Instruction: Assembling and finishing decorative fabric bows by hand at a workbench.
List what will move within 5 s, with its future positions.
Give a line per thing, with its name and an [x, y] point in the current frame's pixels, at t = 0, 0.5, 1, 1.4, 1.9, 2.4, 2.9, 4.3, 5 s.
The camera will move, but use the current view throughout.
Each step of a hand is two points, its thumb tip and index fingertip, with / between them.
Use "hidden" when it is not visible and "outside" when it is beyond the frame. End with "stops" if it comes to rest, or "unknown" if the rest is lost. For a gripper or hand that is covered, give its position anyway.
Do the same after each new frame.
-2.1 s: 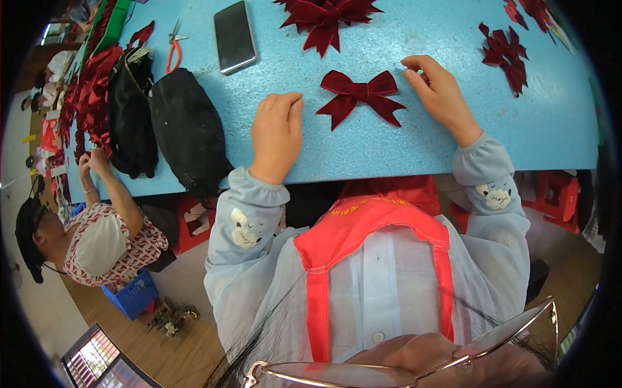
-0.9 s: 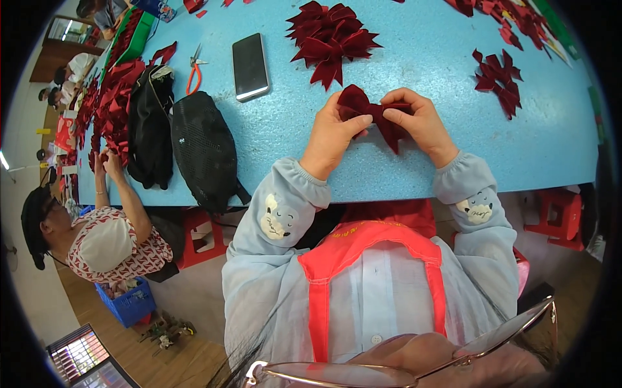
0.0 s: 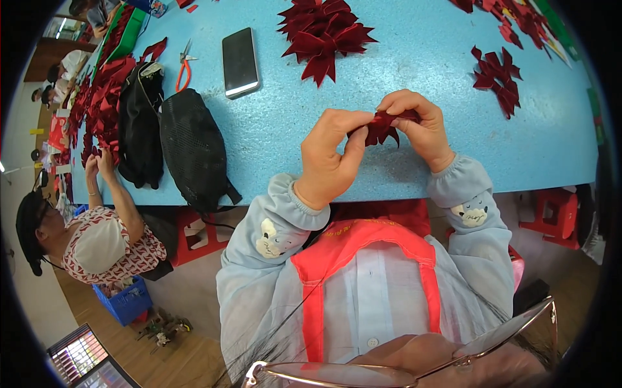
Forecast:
dark red velvet bow: [383, 121] [385, 122] [382, 121] [379, 124] [376, 127] [370, 106] [375, 104] [363, 116] [360, 119]
left hand: [367, 134]/[368, 125] [376, 129]/[377, 122] [371, 135]/[374, 121] [366, 130]/[370, 119] [354, 139]/[365, 124] [357, 105]/[360, 104] [340, 87]/[348, 84] [352, 158]/[344, 132] [356, 173]/[352, 133]

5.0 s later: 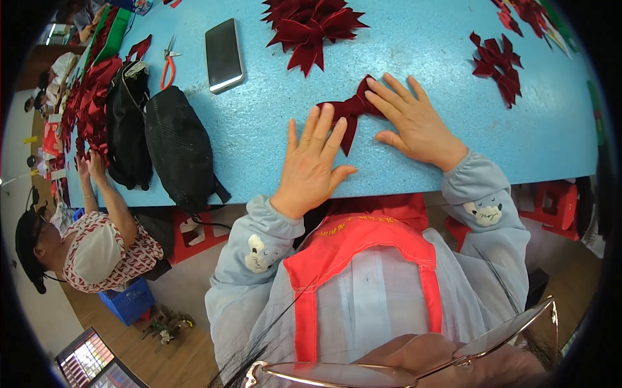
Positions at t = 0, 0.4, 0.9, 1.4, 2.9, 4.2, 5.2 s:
dark red velvet bow: [354, 107] [358, 102] [341, 57] [317, 24] [390, 128] [388, 158] [371, 152]
left hand: [351, 164]/[345, 121] [350, 116]/[339, 99] [331, 71]/[325, 60] [306, 45]/[292, 25] [385, 144]/[385, 123] [360, 172]/[373, 172] [350, 165]/[355, 152]
right hand: [386, 114]/[378, 93] [380, 83]/[380, 72] [366, 37]/[363, 32] [358, 14]/[357, 2] [406, 135]/[400, 102] [406, 157]/[406, 139] [389, 163]/[392, 153]

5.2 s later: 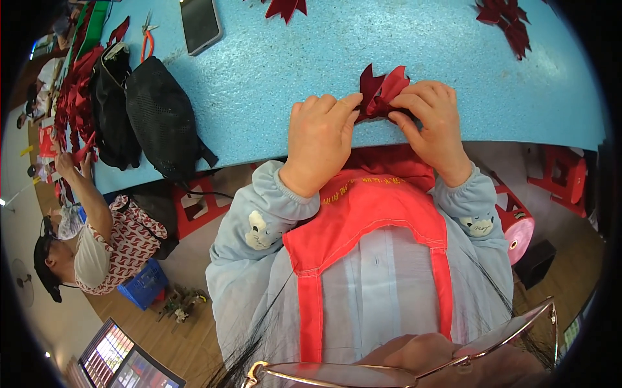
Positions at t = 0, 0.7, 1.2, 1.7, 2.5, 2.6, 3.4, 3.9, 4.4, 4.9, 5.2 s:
dark red velvet bow: [376, 102] [375, 103] [374, 100] [373, 100] [381, 102] [381, 102] [384, 103] [383, 100] [384, 100] [385, 99] [390, 101]
left hand: [354, 118]/[358, 103] [355, 120]/[361, 110] [355, 123]/[357, 110] [357, 121]/[358, 113] [357, 117]/[364, 108] [357, 116]/[364, 108] [370, 120]/[365, 110] [367, 121]/[365, 113] [366, 116]/[367, 110] [367, 109]/[369, 105] [371, 116]/[380, 102]
right hand: [398, 115]/[401, 103] [398, 111]/[399, 104] [393, 112]/[394, 108] [396, 116]/[396, 109] [403, 114]/[403, 106] [403, 114]/[404, 106] [408, 105]/[413, 105] [407, 106]/[411, 103] [406, 105]/[412, 104] [406, 106]/[410, 104] [411, 107]/[413, 103]

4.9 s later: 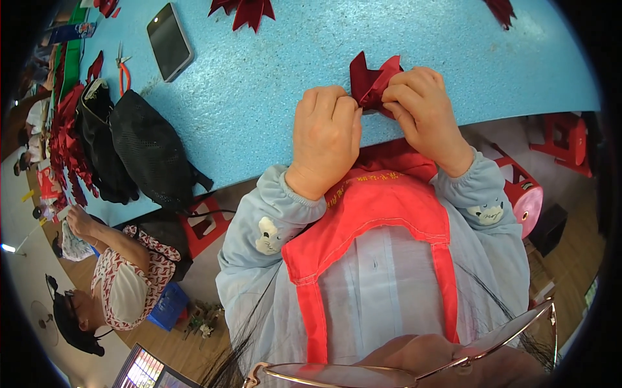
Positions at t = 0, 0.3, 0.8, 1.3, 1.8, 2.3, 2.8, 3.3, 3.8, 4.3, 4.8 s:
dark red velvet bow: [371, 97] [377, 98] [383, 101] [382, 102] [382, 101] [375, 104] [377, 107] [379, 107] [379, 103] [383, 96] [381, 96]
left hand: [354, 110]/[356, 106] [360, 116]/[367, 101] [365, 115]/[379, 98] [367, 118]/[379, 98] [366, 115]/[380, 98] [366, 120]/[364, 115] [366, 123]/[366, 119] [366, 128]/[367, 126] [368, 124]/[370, 115] [379, 112]/[382, 100] [376, 117]/[377, 101]

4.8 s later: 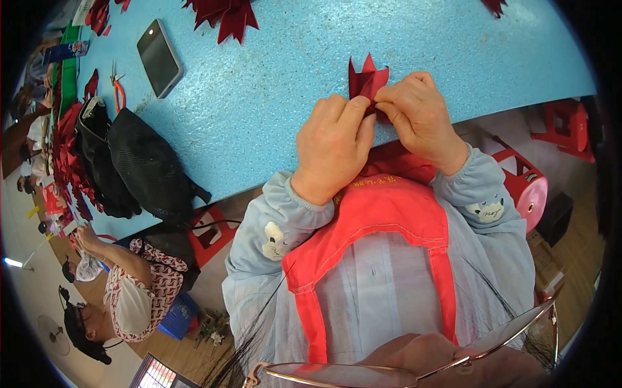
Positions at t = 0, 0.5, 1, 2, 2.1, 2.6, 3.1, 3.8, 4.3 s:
dark red velvet bow: [370, 99] [363, 109] [353, 93] [357, 92] [350, 95] [345, 98] [358, 96] [361, 108] [359, 97]
left hand: [367, 121]/[367, 105] [355, 132]/[345, 118] [322, 90]/[330, 86] [327, 77]/[320, 70] [332, 78]/[329, 71] [328, 72]/[335, 74] [334, 76]/[336, 64] [337, 89]/[344, 68] [355, 102]/[355, 83]
right hand: [388, 107]/[383, 98] [392, 121]/[380, 88] [388, 66]/[374, 69] [366, 58]/[357, 44] [365, 65]/[357, 49] [363, 82]/[353, 70] [371, 67]/[360, 62] [366, 74]/[359, 68] [374, 63]/[375, 63]

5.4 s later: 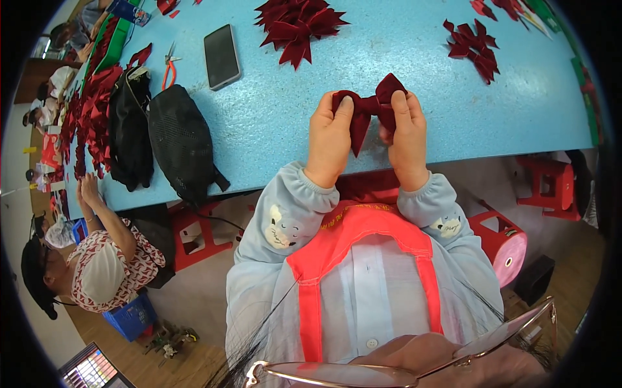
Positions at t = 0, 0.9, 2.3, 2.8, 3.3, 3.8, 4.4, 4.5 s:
dark red velvet bow: [369, 106] [357, 118] [367, 124] [365, 126] [365, 128] [365, 127] [367, 124] [361, 124]
left hand: [352, 99]/[360, 98] [370, 160]/[362, 120] [358, 134]/[358, 128] [353, 136]/[357, 131] [353, 136]/[358, 130] [352, 136]/[357, 131] [359, 136]/[368, 115] [353, 135]/[360, 115]
right hand: [401, 92]/[391, 95] [382, 145]/[376, 117] [382, 122]/[382, 116] [379, 137]/[382, 128] [371, 129]/[374, 122] [373, 127]/[375, 122] [393, 143]/[389, 131] [395, 136]/[393, 123]

